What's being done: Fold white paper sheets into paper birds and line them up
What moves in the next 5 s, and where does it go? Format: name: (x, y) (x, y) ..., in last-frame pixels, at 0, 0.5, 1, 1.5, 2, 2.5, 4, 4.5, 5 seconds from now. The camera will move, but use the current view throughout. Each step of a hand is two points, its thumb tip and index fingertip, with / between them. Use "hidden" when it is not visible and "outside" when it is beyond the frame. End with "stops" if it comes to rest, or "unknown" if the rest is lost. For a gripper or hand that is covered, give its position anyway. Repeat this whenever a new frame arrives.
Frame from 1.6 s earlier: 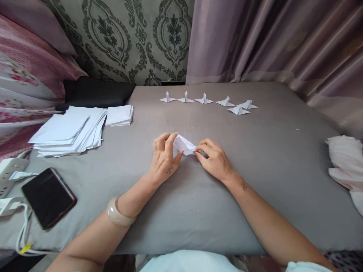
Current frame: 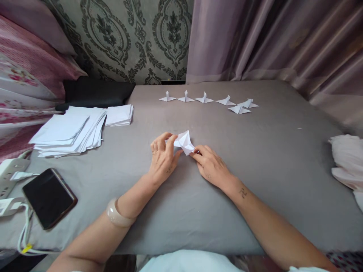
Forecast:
left hand: (179, 149)/(177, 138) (183, 154)/(185, 154) (186, 159)/(190, 151) (189, 162)/(193, 159) (193, 163)/(196, 155) (180, 149)/(177, 141) (184, 156)/(182, 158) (178, 156)/(185, 152) (184, 154)/(182, 154)
right hand: (196, 158)/(188, 156) (200, 159)/(188, 156) (200, 159)/(190, 160) (207, 158)/(195, 160) (203, 151)/(199, 150) (200, 150)/(197, 152) (192, 157)/(190, 159) (191, 155)/(190, 157) (188, 158)/(188, 157)

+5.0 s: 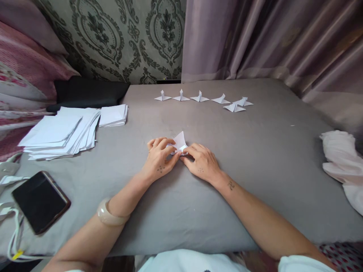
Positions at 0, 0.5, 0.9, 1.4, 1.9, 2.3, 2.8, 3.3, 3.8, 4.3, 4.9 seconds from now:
partly folded white paper bird: (180, 144) (180, 144) (183, 143) (184, 144) (183, 143) (182, 143) (181, 143) (182, 143) (183, 142) (184, 149) (165, 145)
left hand: (180, 153)/(177, 153) (178, 154)/(178, 153) (181, 159)/(186, 155) (187, 163)/(191, 154) (184, 157)/(184, 154) (182, 155)/(183, 157) (181, 157)/(183, 158) (183, 160)/(189, 155) (183, 158)/(188, 154) (184, 152)/(188, 142) (159, 134)/(163, 136)
right hand: (184, 157)/(184, 156) (187, 157)/(186, 160) (194, 160)/(187, 161) (204, 158)/(195, 160) (196, 153)/(192, 153) (197, 150)/(191, 151) (192, 150)/(189, 147) (196, 150)/(192, 143) (193, 149)/(193, 147) (188, 149)/(188, 148) (184, 125)/(186, 125)

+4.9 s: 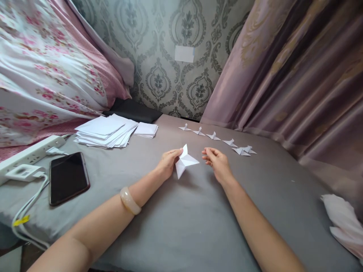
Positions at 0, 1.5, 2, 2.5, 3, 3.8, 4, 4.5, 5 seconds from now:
partly folded white paper bird: (185, 161) (194, 156) (196, 155) (194, 157) (194, 162) (192, 165) (192, 165) (192, 166) (196, 168)
left hand: (185, 150)/(185, 153) (191, 158)/(191, 156) (192, 159)/(193, 158) (193, 160)/(194, 160) (193, 161)/(192, 158) (194, 159)/(191, 161) (195, 160)/(192, 162) (194, 162)/(191, 163) (197, 172)/(191, 171)
right hand: (205, 149)/(204, 151) (202, 159)/(200, 157) (202, 159)/(199, 159) (198, 161)/(194, 158) (197, 162)/(193, 163) (190, 165)/(192, 158) (192, 163)/(194, 157) (192, 163)/(193, 157) (196, 160)/(200, 154)

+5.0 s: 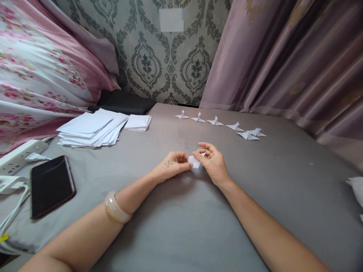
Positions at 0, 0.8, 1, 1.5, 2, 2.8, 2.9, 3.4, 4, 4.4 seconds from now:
partly folded white paper bird: (195, 161) (192, 150) (192, 153) (190, 154) (190, 155) (189, 155) (188, 154) (185, 157) (193, 151) (196, 163)
left hand: (196, 166)/(190, 165) (193, 155)/(195, 157) (194, 158)/(197, 150) (194, 155)/(195, 153) (192, 153)/(195, 153) (186, 147)/(190, 147) (186, 147)/(188, 147) (185, 147)/(187, 150) (193, 156)/(192, 156) (193, 160)/(192, 162)
right hand: (194, 152)/(199, 144) (195, 152)/(195, 153) (196, 152)/(194, 154) (194, 154)/(192, 154) (192, 155)/(191, 155) (200, 146)/(193, 149) (193, 151)/(190, 155) (186, 160)/(187, 160) (194, 156)/(194, 155) (203, 161)/(198, 164)

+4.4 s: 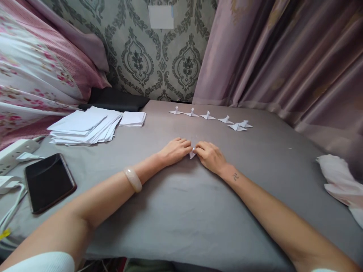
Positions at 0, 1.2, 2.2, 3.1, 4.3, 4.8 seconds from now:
partly folded white paper bird: (192, 153) (193, 152) (193, 152) (192, 153) (200, 153) (198, 149)
left hand: (189, 150)/(188, 153) (189, 149)/(189, 152) (189, 150)/(188, 151) (182, 153)/(190, 155) (196, 150)/(196, 150) (199, 146)/(194, 148)
right hand: (198, 151)/(194, 154) (197, 150)/(197, 155) (197, 151)/(199, 155) (203, 156)/(195, 155) (199, 151)/(202, 138) (200, 146)/(201, 139)

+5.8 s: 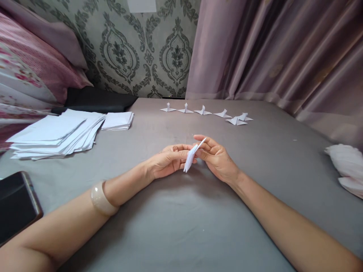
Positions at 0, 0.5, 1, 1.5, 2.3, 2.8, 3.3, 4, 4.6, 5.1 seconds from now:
partly folded white paper bird: (192, 156) (194, 152) (191, 157) (192, 158) (192, 158) (192, 159) (192, 158) (195, 152) (194, 149) (191, 147)
left hand: (193, 155)/(196, 150) (192, 152)/(190, 149) (184, 154)/(186, 151) (187, 160)/(189, 159) (187, 155)/(186, 158) (186, 157)/(194, 160) (189, 156)/(187, 155) (194, 151)/(191, 141) (193, 151)/(193, 150) (190, 149)/(189, 148)
right hand: (197, 152)/(194, 139) (200, 145)/(197, 142) (195, 154)/(196, 152) (198, 162)/(195, 160) (198, 156)/(198, 161) (199, 156)/(192, 156) (196, 155)/(198, 156) (197, 149)/(202, 137) (197, 152)/(203, 142) (199, 151)/(201, 150)

